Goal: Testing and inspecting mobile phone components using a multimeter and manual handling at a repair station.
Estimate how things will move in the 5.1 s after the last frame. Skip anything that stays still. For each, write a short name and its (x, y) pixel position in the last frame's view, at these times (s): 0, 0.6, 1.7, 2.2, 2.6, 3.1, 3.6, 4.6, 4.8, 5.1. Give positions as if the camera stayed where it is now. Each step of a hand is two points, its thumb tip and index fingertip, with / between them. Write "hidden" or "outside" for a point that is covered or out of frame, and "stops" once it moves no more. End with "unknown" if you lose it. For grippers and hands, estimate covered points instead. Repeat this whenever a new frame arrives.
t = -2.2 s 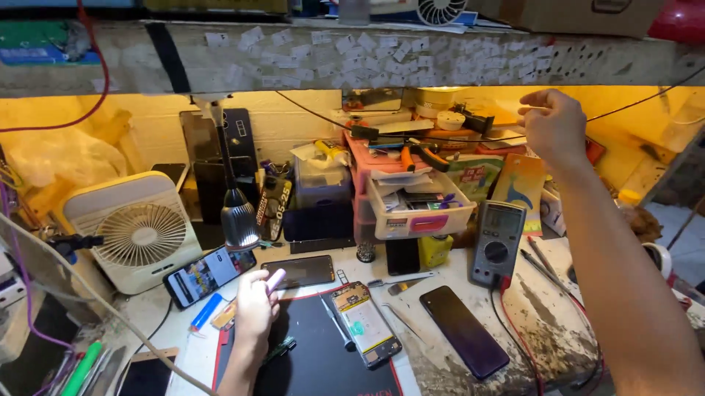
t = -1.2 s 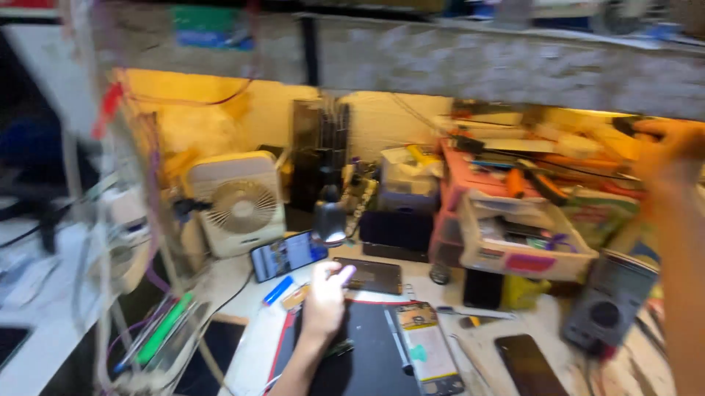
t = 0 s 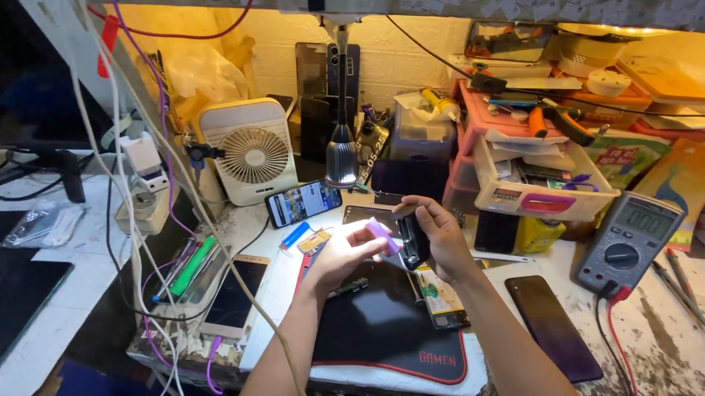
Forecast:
purple cylindrical battery: (382, 235) (385, 235) (403, 245) (400, 245) (401, 248) (399, 247) (393, 254) (398, 263) stops
black plug-in battery charger: (412, 239) (407, 243) (426, 232) (418, 232) (419, 235) (417, 235) (414, 239) (417, 239) (415, 239) (410, 237)
left hand: (385, 240)/(388, 231) (386, 234)/(390, 233) (400, 255)/(406, 233) (397, 255)/(402, 235) (399, 256)/(406, 238) (399, 256)/(402, 235) (395, 251)/(402, 244) (402, 264)/(406, 255) stops
right hand: (416, 207)/(402, 199) (416, 213)/(400, 212) (456, 207)/(421, 201) (448, 209)/(415, 210) (442, 209)/(411, 213) (439, 217)/(410, 213) (435, 211)/(414, 220) (434, 209)/(408, 217) (427, 216)/(408, 216) (412, 224)/(409, 210)

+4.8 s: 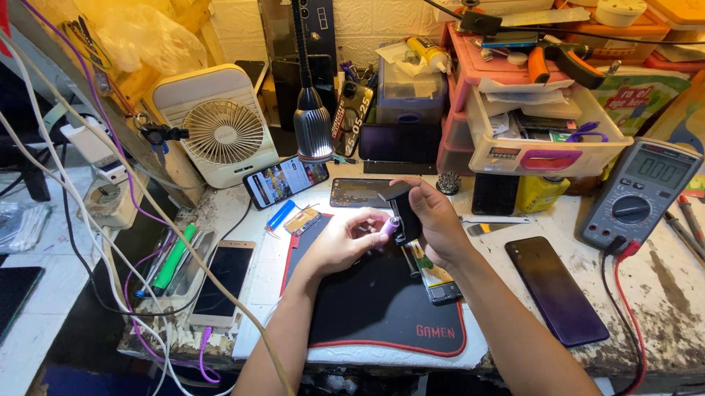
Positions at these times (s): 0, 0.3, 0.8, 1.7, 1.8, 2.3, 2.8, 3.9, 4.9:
purple cylindrical battery: (389, 229) (386, 232) (378, 222) (391, 221) (391, 220) (389, 224) (390, 213) (371, 211) hidden
black plug-in battery charger: (403, 211) (397, 210) (390, 212) (396, 212) (396, 209) (390, 215) (396, 214) (381, 209) (349, 222)
left hand: (388, 237)/(392, 222) (391, 235)/(393, 225) (383, 222)/(381, 215) (398, 236)/(380, 219) (401, 243)/(384, 222) (400, 239)/(397, 229) (381, 219)/(393, 212) (370, 217)/(376, 208) (347, 192)/(358, 201)
right hand: (413, 186)/(395, 186) (398, 196)/(395, 180) (393, 193)/(388, 181) (408, 182)/(380, 189) (410, 183)/(380, 185) (401, 189)/(376, 187) (407, 189)/(389, 180) (394, 198)/(385, 181) (368, 225)/(359, 216)

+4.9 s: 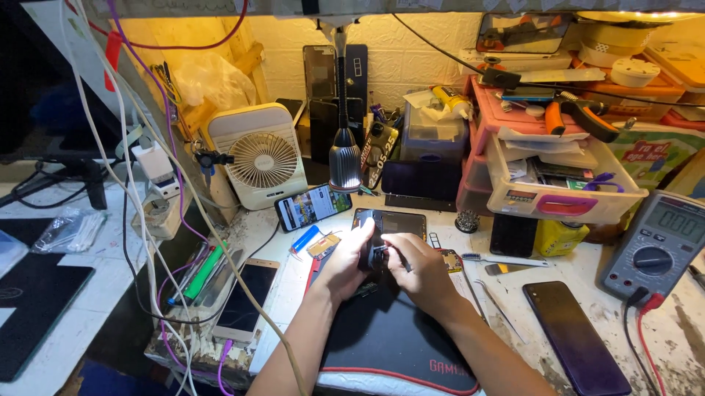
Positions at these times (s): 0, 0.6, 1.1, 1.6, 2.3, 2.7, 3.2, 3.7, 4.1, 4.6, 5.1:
purple cylindrical battery: hidden (382, 232) (384, 233) (373, 225) (329, 230) (155, 243) (129, 215) (145, 195) (141, 191) (155, 186) (147, 184)
black plug-in battery charger: (372, 246) (392, 231) (390, 227) (382, 224) (328, 233) (168, 243) (141, 214) (149, 191) (149, 190) (155, 183) (151, 180)
left hand: (373, 218)/(381, 228) (388, 233)/(388, 212) (392, 240)/(384, 212) (380, 227)/(375, 207) (332, 243)/(330, 233) (158, 244)/(165, 229) (134, 214)/(148, 212) (162, 199)/(148, 189) (164, 194)/(142, 186) (177, 188)/(150, 185) (171, 184)/(150, 181)
right hand: (390, 251)/(383, 241) (413, 237)/(404, 232) (411, 234)/(403, 234) (410, 238)/(401, 237) (403, 245)/(395, 247) (391, 252)/(386, 255) (388, 259)/(381, 257) (386, 258)/(379, 255) (382, 262)/(377, 259) (379, 263)/(376, 262) (378, 266)/(374, 264)

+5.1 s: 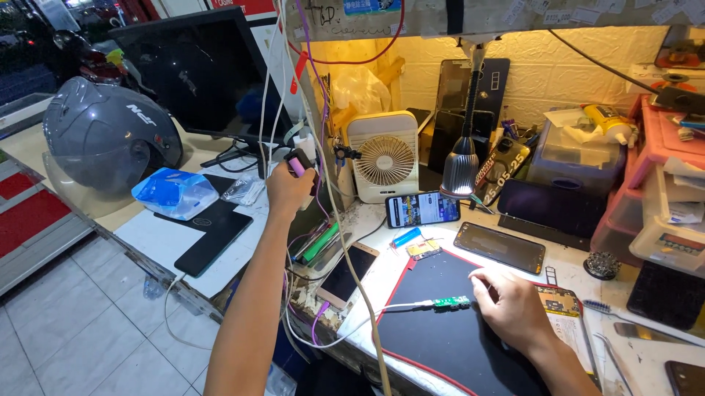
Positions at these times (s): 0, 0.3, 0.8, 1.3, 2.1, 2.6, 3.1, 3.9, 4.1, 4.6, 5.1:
purple cylindrical battery: (297, 167) (287, 196) (334, 268) (401, 307) (302, 216) (298, 176) (306, 169) (313, 171) stops
black plug-in battery charger: (301, 165) (294, 196) (344, 264) (409, 296) (302, 210) (299, 171) (306, 164) (311, 166) stops
left hand: (313, 170)/(300, 166) (300, 197)/(299, 206) (344, 263)/(350, 251) (408, 300)/(403, 284) (315, 215)/(291, 201) (310, 179)/(286, 153) (320, 175)/(301, 162) (324, 176)/(297, 164) (324, 178)/(298, 163) (324, 178)/(300, 156) (325, 176)/(300, 156)
right hand: (474, 283)/(471, 281) (466, 291)/(460, 282) (433, 313)/(430, 310) (431, 313)/(429, 314) (441, 298)/(430, 310) (439, 302)/(430, 315) stops

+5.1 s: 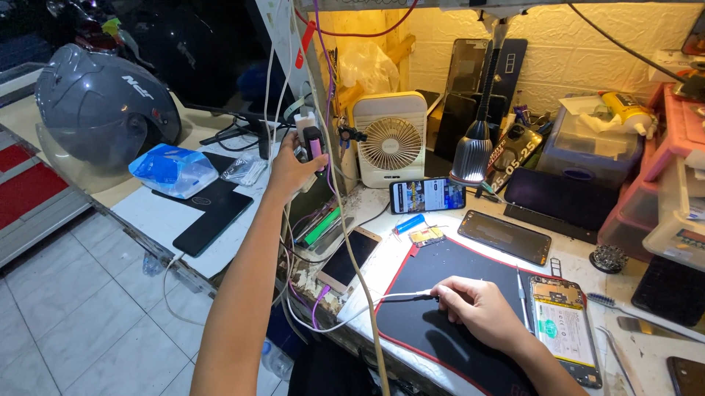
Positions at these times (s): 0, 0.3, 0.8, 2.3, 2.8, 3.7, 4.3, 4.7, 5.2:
left hand: (328, 156)/(303, 135) (329, 159)/(301, 136) (325, 153)/(303, 136) (328, 151)/(304, 134) (328, 152)/(299, 134) (324, 173)/(314, 128) (323, 173)/(318, 129) (320, 170)/(312, 124) (319, 169)/(309, 122)
right hand: (441, 290)/(432, 302) (441, 291)/(433, 303) (441, 292)/(432, 303) (437, 297)/(429, 304) (348, 179)/(346, 175) (318, 141)/(328, 137) (321, 141)/(327, 139) (318, 140)/(323, 139) (323, 144)/(331, 140)

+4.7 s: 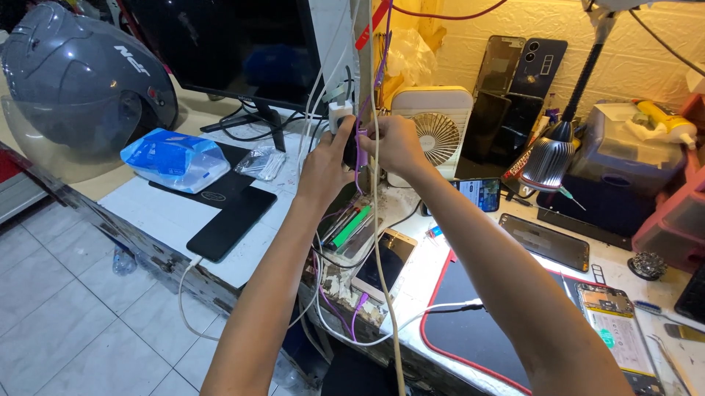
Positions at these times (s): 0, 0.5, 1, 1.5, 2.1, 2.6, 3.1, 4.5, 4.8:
purple cylindrical battery: (361, 151) (369, 146) (364, 153) (363, 154) (352, 146) (351, 133) (350, 138) (355, 142) (356, 143)
right hand: (357, 137)/(361, 136) (364, 141)/(370, 137) (363, 139)/(365, 137) (363, 161)/(364, 155) (353, 156)/(356, 150) (351, 135)/(353, 135) (352, 142)/(355, 136) (352, 150)/(359, 148) (354, 153)/(362, 154)

